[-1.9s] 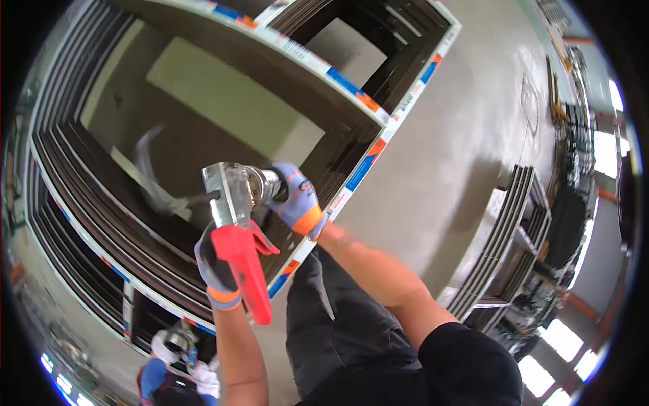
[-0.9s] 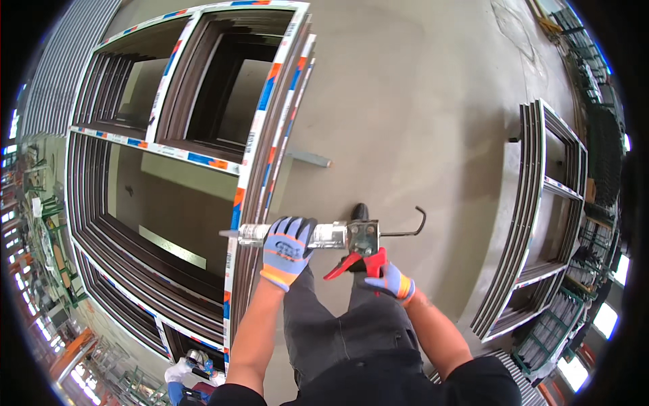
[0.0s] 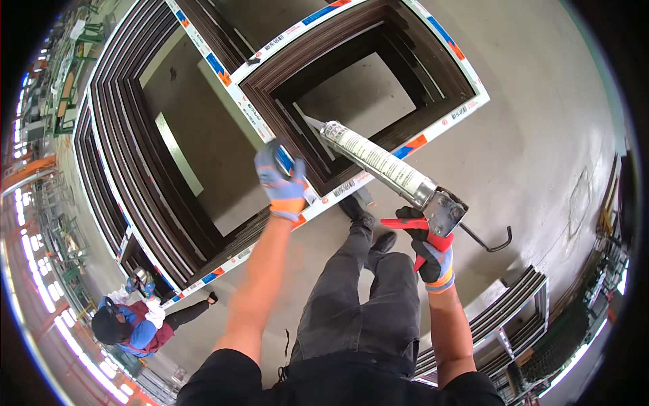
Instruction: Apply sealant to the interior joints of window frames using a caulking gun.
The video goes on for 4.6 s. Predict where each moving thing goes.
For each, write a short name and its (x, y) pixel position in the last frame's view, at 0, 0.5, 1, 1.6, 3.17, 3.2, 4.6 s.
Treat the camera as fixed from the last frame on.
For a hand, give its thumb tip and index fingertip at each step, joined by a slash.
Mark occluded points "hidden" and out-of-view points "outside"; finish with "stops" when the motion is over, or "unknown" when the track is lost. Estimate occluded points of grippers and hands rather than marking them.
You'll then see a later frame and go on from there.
metal caulking gun with red handle: (408, 183) (412, 144) (428, 127) (393, 123) (383, 117) (383, 117) (362, 109)
left hand: (300, 156)/(283, 142) (243, 126)/(248, 126) (245, 147)/(233, 143) (253, 130)/(247, 132) (244, 139)/(239, 142) (244, 139)/(239, 143) (244, 166)/(233, 162)
right hand: (420, 250)/(411, 223) (443, 199)/(434, 172) (475, 144)/(456, 134) (440, 115)/(419, 118) (428, 106)/(418, 114) (427, 107)/(417, 113) (399, 97)/(389, 110)

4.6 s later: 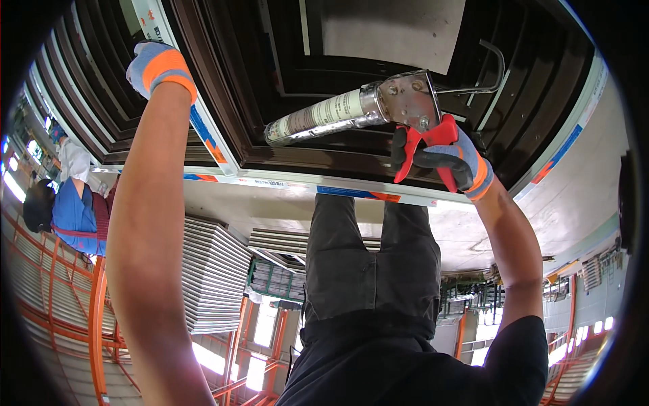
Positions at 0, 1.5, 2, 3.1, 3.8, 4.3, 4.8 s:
metal caulking gun with red handle: (365, 106) (365, 114) (371, 115) (395, 95) (358, 105) (307, 95) (297, 89)
left hand: (168, 69)/(153, 63) (172, 79)/(159, 62) (171, 67)/(159, 62) (162, 56)/(155, 59) (182, 29)/(170, 33) (176, 23)/(170, 30) (185, 28)/(176, 32)
right hand: (424, 162)/(400, 137) (423, 180)/(403, 152) (432, 187)/(408, 162) (452, 164)/(433, 142) (323, 196)/(332, 166) (284, 181)/(284, 156) (279, 174)/(279, 147)

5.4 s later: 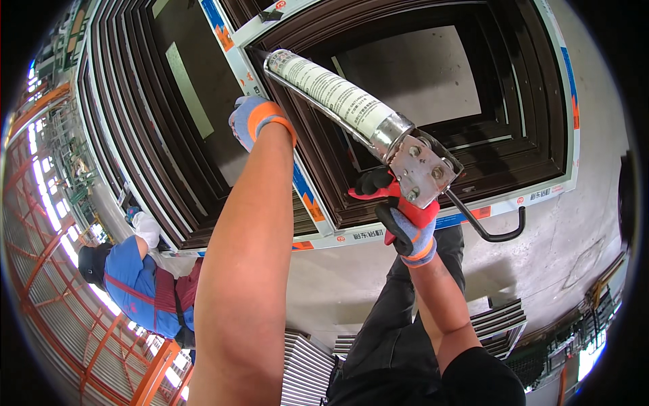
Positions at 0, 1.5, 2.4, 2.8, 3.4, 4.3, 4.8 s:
metal caulking gun with red handle: (379, 126) (384, 124) (374, 123) (371, 123) (371, 119) (380, 116) (495, 145)
left hand: (250, 103)/(250, 113) (252, 136)/(243, 127) (241, 133)/(238, 129) (240, 134)/(236, 130) (244, 134)/(239, 128) (255, 142)/(247, 131) (266, 127)/(253, 126)
right hand: (380, 209)/(378, 179) (385, 202)/(375, 178) (369, 193)/(364, 165) (366, 192)/(362, 168) (369, 189)/(363, 167) (381, 198)/(375, 187) (503, 240)/(498, 231)

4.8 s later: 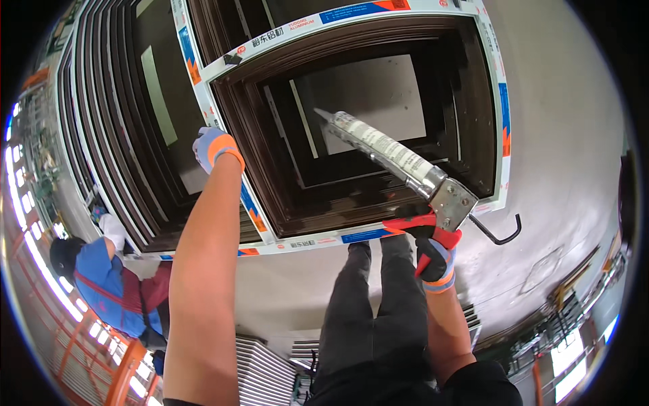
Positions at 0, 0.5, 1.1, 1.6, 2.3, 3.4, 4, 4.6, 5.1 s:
metal caulking gun with red handle: (416, 171) (441, 180) (437, 182) (338, 165) (370, 176) (375, 171) (379, 166) (346, 166) (375, 163)
left hand: (221, 148)/(209, 147) (213, 136)/(205, 140) (419, 245)/(410, 202) (298, 231)/(287, 204) (328, 215)/(336, 187) (348, 212)/(356, 199) (351, 205)/(361, 192) (318, 203)/(332, 189) (346, 192)/(357, 179)
right hand: (421, 251)/(417, 243) (445, 242)/(440, 232) (426, 240)/(431, 220) (397, 207)/(413, 168) (422, 195)/(432, 169) (426, 190)/(437, 163) (426, 188)/(438, 163) (400, 183)/(403, 154) (418, 188)/(426, 158)

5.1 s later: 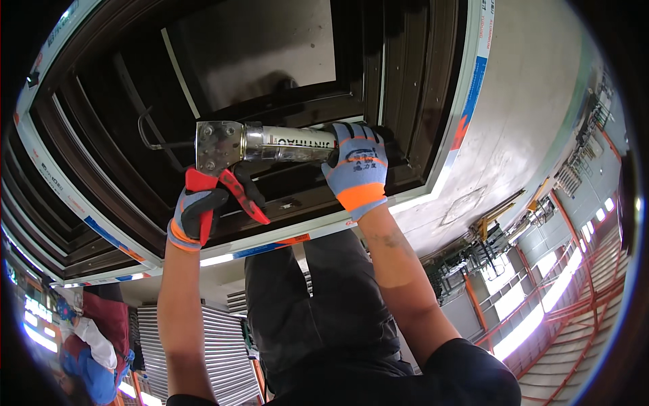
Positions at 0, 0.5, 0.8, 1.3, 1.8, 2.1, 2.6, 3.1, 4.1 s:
metal caulking gun with red handle: (262, 141) (269, 135) (270, 136) (269, 137) (268, 137) (269, 133) (206, 193) (268, 154) (349, 119)
left hand: (220, 199)/(237, 169) (224, 187)/(242, 167) (229, 187)/(244, 167) (228, 191)/(238, 174) (222, 193)/(232, 179) (222, 191)/(236, 176) (206, 292)/(202, 235) (299, 251)/(280, 203) (379, 191)/(372, 154)
right hand: (325, 165)/(337, 126) (329, 161)/(344, 124) (329, 161)/(345, 123) (327, 158)/(342, 118) (324, 157)/(338, 120) (325, 155)/(339, 117) (322, 157)/(336, 100) (424, 19)/(453, 5) (436, 8)/(450, 12)

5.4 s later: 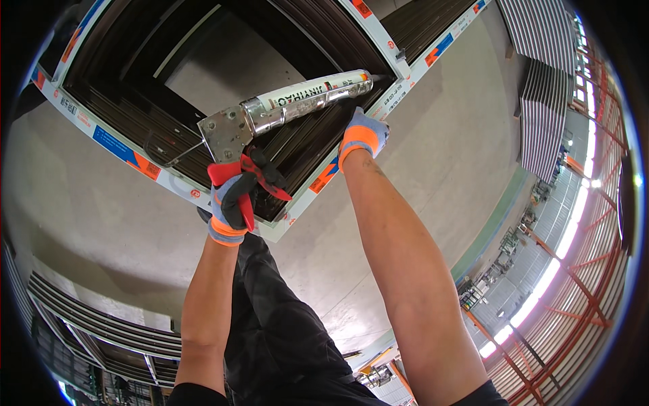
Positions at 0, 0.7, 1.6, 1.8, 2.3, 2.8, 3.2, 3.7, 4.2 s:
metal caulking gun with red handle: (264, 114) (269, 110) (234, 119) (266, 102) (256, 104) (268, 105) stops
left hand: (248, 174)/(255, 168) (250, 183)/(255, 166) (236, 199)/(254, 184) (250, 177)/(265, 168) (247, 167)/(265, 157) (255, 168)/(271, 159) (261, 161)/(275, 144) (260, 160)/(272, 147) (256, 161)/(269, 150)
right hand: (358, 110)/(367, 123) (357, 110)/(365, 123) (366, 111)/(371, 124) (367, 117)/(376, 123) stops

